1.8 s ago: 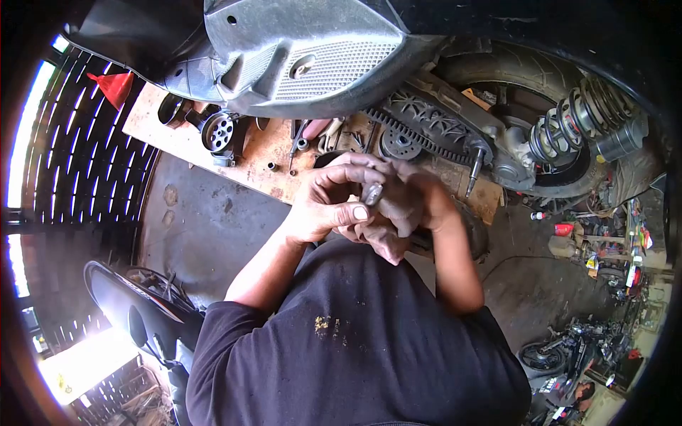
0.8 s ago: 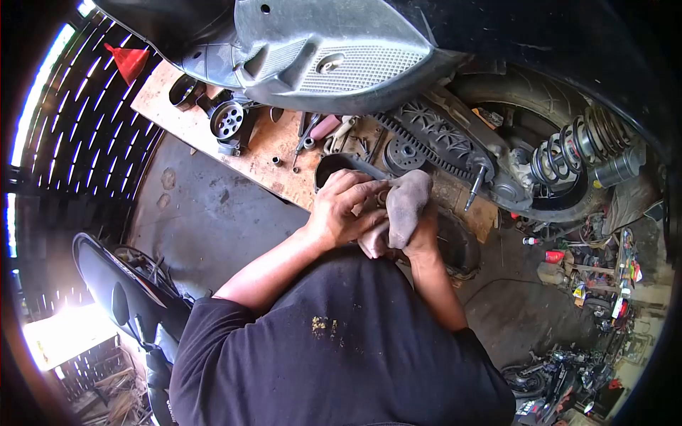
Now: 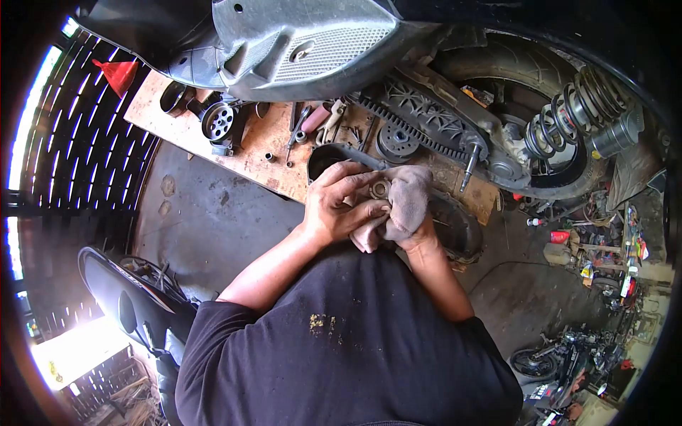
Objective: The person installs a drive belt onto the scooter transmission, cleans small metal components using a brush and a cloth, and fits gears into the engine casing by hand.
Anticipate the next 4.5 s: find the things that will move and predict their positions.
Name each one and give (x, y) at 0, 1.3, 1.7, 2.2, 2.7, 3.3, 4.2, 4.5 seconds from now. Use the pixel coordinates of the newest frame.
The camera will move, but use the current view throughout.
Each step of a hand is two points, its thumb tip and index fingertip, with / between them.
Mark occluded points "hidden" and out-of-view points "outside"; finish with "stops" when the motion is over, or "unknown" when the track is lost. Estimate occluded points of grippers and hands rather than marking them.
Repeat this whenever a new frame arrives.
dirty pinkish cloth rag: (401, 207) (395, 201) (370, 202) (376, 197) (373, 198) (384, 189) (381, 195) (363, 197)
round metal collar washer: (379, 189) (361, 173) (349, 172) hidden hidden (356, 169) (360, 176) hidden
left hand: (380, 208)/(375, 176) (364, 188)/(357, 164) (358, 186)/(354, 160) (348, 162)/(347, 180) (348, 165)/(352, 163) (357, 184)/(353, 158) (366, 190)/(360, 168) (344, 168)/(348, 168)
right hand: (371, 213)/(373, 186) (374, 193)/(378, 175) (344, 204)/(349, 181) (364, 203)/(368, 174) (357, 210)/(371, 171) (372, 189)/(368, 167) (369, 193)/(365, 181) (362, 195)/(363, 174)

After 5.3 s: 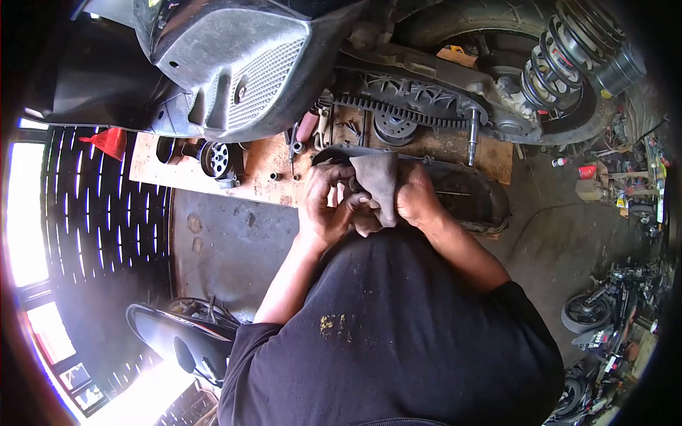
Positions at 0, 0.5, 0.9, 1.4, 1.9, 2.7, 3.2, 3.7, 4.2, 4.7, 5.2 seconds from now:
dirty pinkish cloth rag: (374, 190) (375, 190) (369, 191) (367, 194) (379, 185) (382, 185) (374, 193) (379, 191) (385, 188) (385, 189) (390, 186)
left hand: (363, 195)/(346, 171) (362, 190)/(350, 167) (358, 191)/(355, 175) (347, 178)/(348, 170) (356, 182)/(361, 179) (353, 174)/(357, 170) (292, 112)/(280, 106) (298, 112)/(288, 109) (302, 104)/(289, 104) stops
right hand: (370, 183)/(363, 174) (375, 174)/(365, 168) (362, 183)/(363, 162) (362, 187)/(364, 175) (368, 176)/(369, 168) (380, 166)/(374, 156) (397, 188)/(402, 177) (398, 199)/(405, 177) (403, 197)/(401, 168) (403, 198)/(400, 169) (405, 192)/(405, 163)

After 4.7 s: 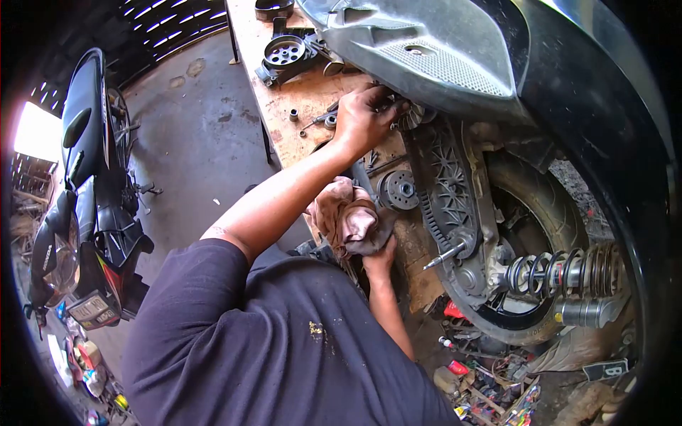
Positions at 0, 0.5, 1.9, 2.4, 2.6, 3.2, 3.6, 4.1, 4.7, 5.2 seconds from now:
dirty pinkish cloth rag: (347, 217) (351, 219) (353, 221) (352, 213) (355, 208) stops
right hand: (353, 236)/(373, 219) (357, 236)/(379, 220) (367, 225)/(373, 212) (379, 214)/(402, 203) (404, 201)/(421, 184) (417, 128)/(429, 121) (416, 127)/(426, 124) (415, 137)/(443, 126) (403, 159)/(421, 147) (422, 157)/(402, 148)

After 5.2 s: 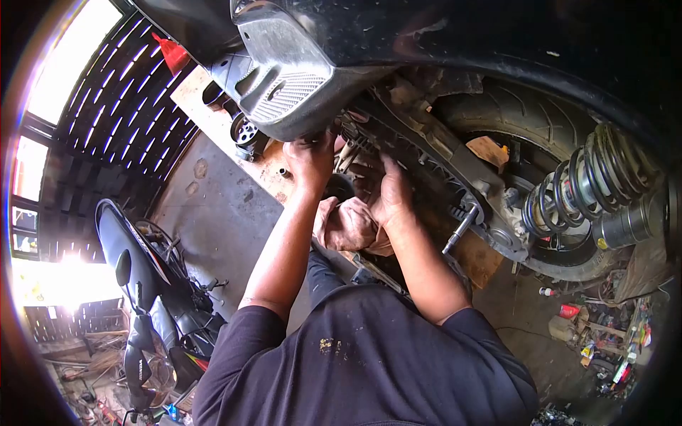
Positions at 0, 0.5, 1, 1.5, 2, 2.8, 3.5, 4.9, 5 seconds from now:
left hand: (334, 126)/(325, 118) (334, 125)/(329, 117) (332, 121)/(329, 125) (335, 121)/(331, 129) (335, 125)/(327, 120) (338, 126)/(327, 113) (337, 125)/(325, 110) (301, 186)/(296, 182) (301, 186)/(298, 182)
right hand: (386, 150)/(365, 154) (397, 151)/(385, 144) (400, 150)/(382, 146) (396, 151)/(384, 144) (349, 161)/(358, 154) (350, 130)/(355, 120) (347, 135)/(354, 124) (388, 233)/(389, 227) (389, 236)/(389, 229)

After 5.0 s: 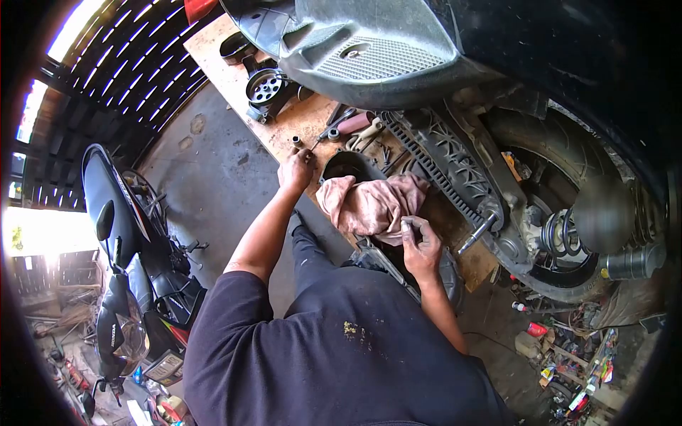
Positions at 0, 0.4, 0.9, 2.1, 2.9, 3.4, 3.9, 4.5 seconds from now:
dirty pinkish cloth rag: (372, 206) (372, 206) (377, 209) stops
small metal nut: (308, 158) (305, 160) (332, 195) hidden hidden hidden hidden hidden
left hand: (314, 158)/(310, 153) (299, 161)/(303, 156) (327, 203)/(333, 190) (374, 180)/(371, 174) (375, 100)/(369, 100) (377, 101)/(369, 100) (372, 96)/(368, 97) (377, 102)/(369, 91)
right hand: (406, 226)/(407, 220) (406, 227)/(406, 220) (404, 212)/(417, 197) (389, 223)/(394, 215) (387, 231)/(394, 217) stops

